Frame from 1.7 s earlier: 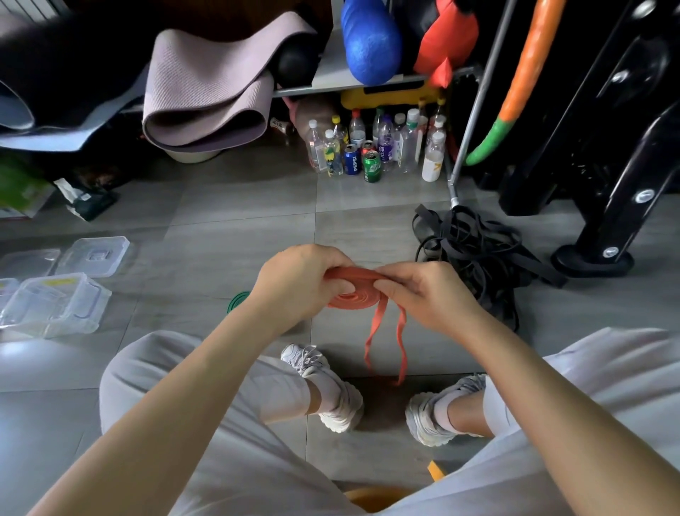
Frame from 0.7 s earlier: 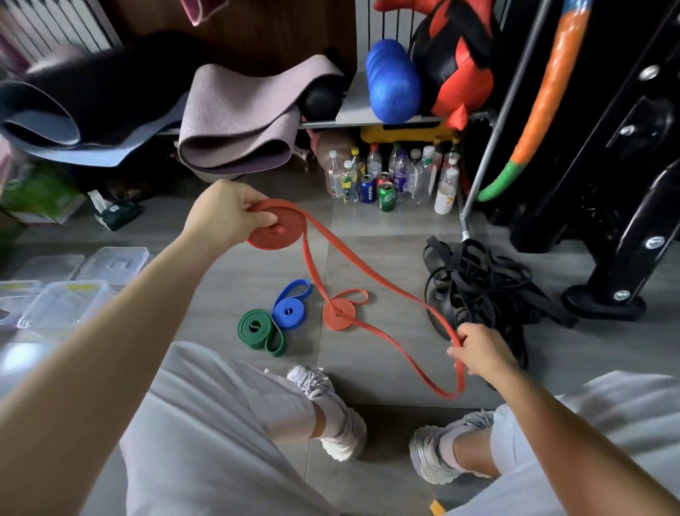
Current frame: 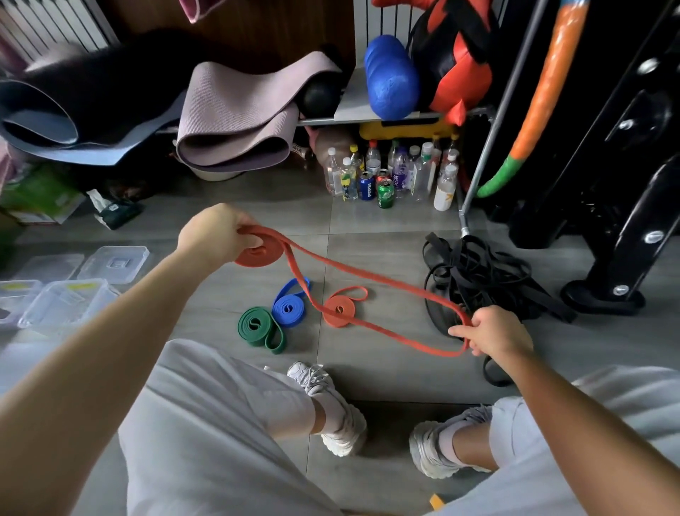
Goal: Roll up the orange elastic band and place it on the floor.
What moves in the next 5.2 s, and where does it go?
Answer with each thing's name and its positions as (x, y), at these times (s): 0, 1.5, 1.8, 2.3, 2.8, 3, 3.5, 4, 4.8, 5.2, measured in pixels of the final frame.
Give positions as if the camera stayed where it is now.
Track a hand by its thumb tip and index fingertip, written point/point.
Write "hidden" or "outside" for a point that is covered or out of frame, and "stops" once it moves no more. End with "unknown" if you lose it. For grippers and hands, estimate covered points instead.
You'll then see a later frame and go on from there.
orange elastic band: (261, 248) (360, 268) (371, 246) (386, 229) (387, 196) (383, 207) (381, 224) (394, 232) (392, 218) (395, 228)
left hand: (256, 239)/(259, 232) (354, 265)/(359, 252) (366, 239)/(373, 226) (377, 226)/(382, 219) (376, 200)/(379, 183) (376, 214)/(373, 195) (369, 215)/(383, 202) (390, 232)/(396, 200) (379, 219)/(393, 184) (391, 223)/(394, 183)
right hand: (450, 330)/(474, 342) (380, 283)/(375, 268) (389, 254)/(382, 239) (392, 233)/(387, 223) (408, 206)/(408, 186) (401, 209)/(397, 192) (397, 229)/(394, 215) (403, 234)/(400, 225) (404, 226)/(403, 207) (407, 226)/(402, 215)

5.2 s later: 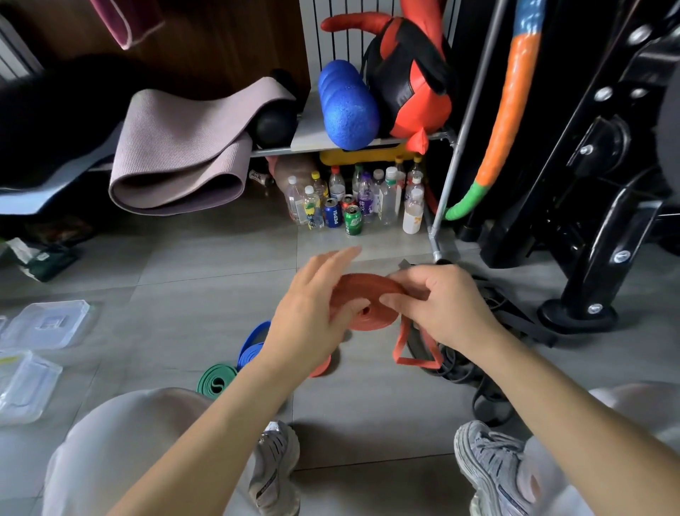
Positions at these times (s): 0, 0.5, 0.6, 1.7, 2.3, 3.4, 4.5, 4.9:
orange elastic band: (367, 302) (369, 320) (366, 311) (382, 314) (367, 288) (318, 272) (367, 324) (360, 312)
left hand: (362, 296)/(361, 248) (364, 309)/(373, 298) (358, 300)/(363, 282) (365, 302)/(388, 268) (354, 281)/(351, 249) (299, 265)/(304, 219) (348, 311)/(374, 278) (344, 298)/(357, 260)
right hand: (381, 298)/(373, 285) (379, 309)/(372, 296) (384, 302)/(380, 282) (388, 307)/(384, 290) (395, 293)/(391, 273) (406, 336)/(402, 322) (383, 328)/(382, 313) (385, 315)/(381, 301)

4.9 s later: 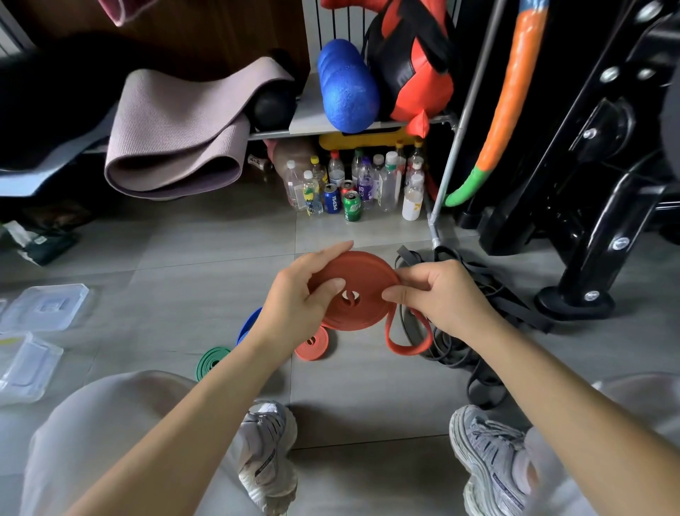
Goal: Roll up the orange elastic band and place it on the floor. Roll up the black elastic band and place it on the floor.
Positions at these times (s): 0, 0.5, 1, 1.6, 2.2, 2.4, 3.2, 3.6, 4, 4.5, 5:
orange elastic band: (355, 291) (362, 310) (360, 290) (336, 253) (314, 214) (320, 263) (350, 337) (359, 314) (348, 323) stops
left hand: (339, 278)/(352, 239) (357, 301)/(360, 243) (341, 277)/(360, 239) (314, 240)/(316, 197) (299, 203)/(305, 171) (305, 254)/(312, 231) (320, 318)/(316, 311) (326, 325)/(325, 321) (328, 331)/(326, 320) (330, 340)/(335, 318) (339, 323)/(338, 314)
right hand: (380, 295)/(376, 281) (369, 307)/(366, 294) (382, 283)/(398, 268) (362, 250)/(370, 241) (339, 204)/(340, 210) (346, 251)/(339, 254) (357, 330)/(360, 325) (366, 307)/(367, 305) (353, 314)/(354, 315) (359, 315)/(366, 311) (380, 316)/(383, 311)

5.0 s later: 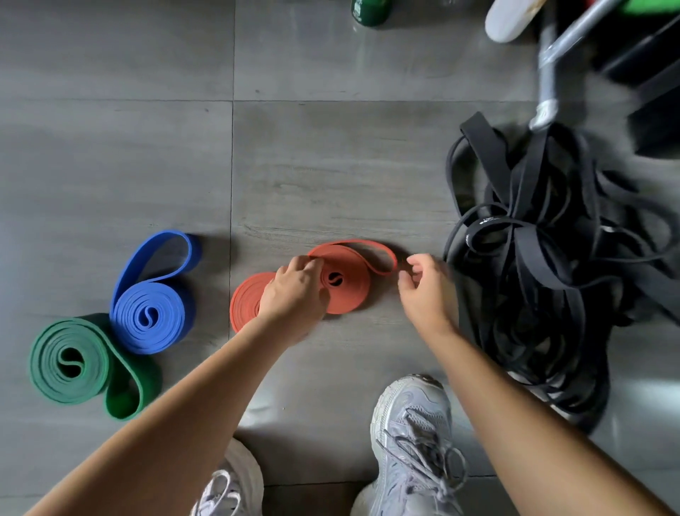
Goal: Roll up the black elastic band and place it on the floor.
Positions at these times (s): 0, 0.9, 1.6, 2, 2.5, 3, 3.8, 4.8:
black elastic band: hidden hidden hidden hidden hidden outside (446, 442) (599, 503)
tangled bunch of black bands: (547, 261) outside outside hidden hidden outside (561, 307) hidden

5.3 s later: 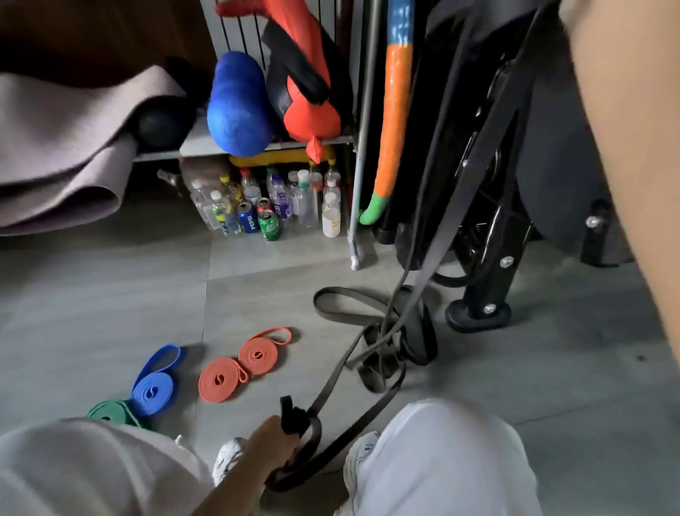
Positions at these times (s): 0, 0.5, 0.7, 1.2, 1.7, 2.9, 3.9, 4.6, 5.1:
black elastic band: (296, 428) (299, 387) (295, 265) (343, 164) (318, 200) (276, 257) (297, 318) (281, 321) (286, 311)
tangled bunch of black bands: (409, 238) (429, 220) (403, 258) (374, 336) (390, 291) (371, 297) (398, 267) (387, 312) (385, 314)
left hand: (298, 428)/(293, 438) (308, 374)/(303, 385) (287, 251)/(286, 260) (330, 99)/(328, 105) (313, 141)/(311, 161) (304, 248)/(305, 241) (309, 325)/(304, 303) (287, 309)/(290, 316) (304, 297)/(302, 304)

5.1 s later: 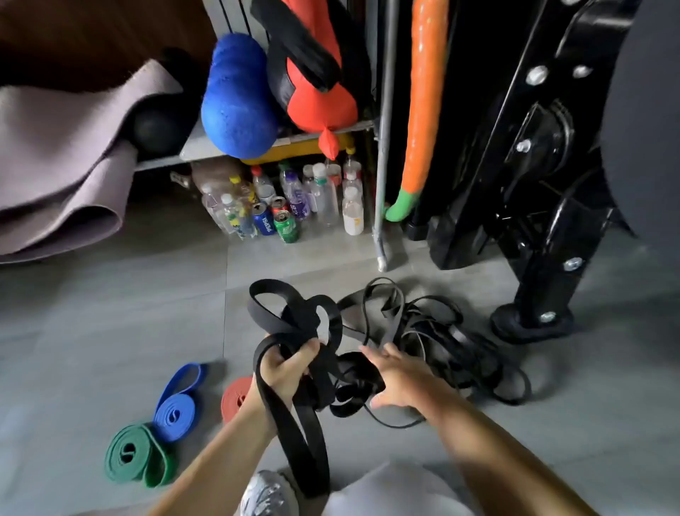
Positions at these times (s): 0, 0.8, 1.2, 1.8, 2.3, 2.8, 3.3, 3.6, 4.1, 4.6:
black elastic band: (300, 356) (286, 310) (289, 277) (321, 293) (242, 309) (228, 300) (283, 294) (330, 323) (321, 398) (279, 467)
black elastic band: (356, 383) (353, 361) (391, 323) (465, 267) (446, 171) (372, 199) (351, 311) hidden hidden hidden
left hand: (321, 339)/(320, 345) (306, 270)/(304, 272) (303, 250)/(297, 247) (311, 271)/(322, 276) (247, 293)/(243, 302) (229, 264)/(229, 276) (285, 272)/(293, 286) (334, 320)/(331, 292) (301, 384)/(314, 348) (245, 456)/(259, 411)
right hand: (373, 403)/(361, 343) (328, 366)/(329, 382) (372, 341)/(399, 356) (541, 190)/(512, 229) outside/(515, 21) (371, 145)/(379, 166) (337, 262)/(340, 261) (325, 278)/(338, 270) (329, 385)/(355, 338) (329, 428)/(328, 436)

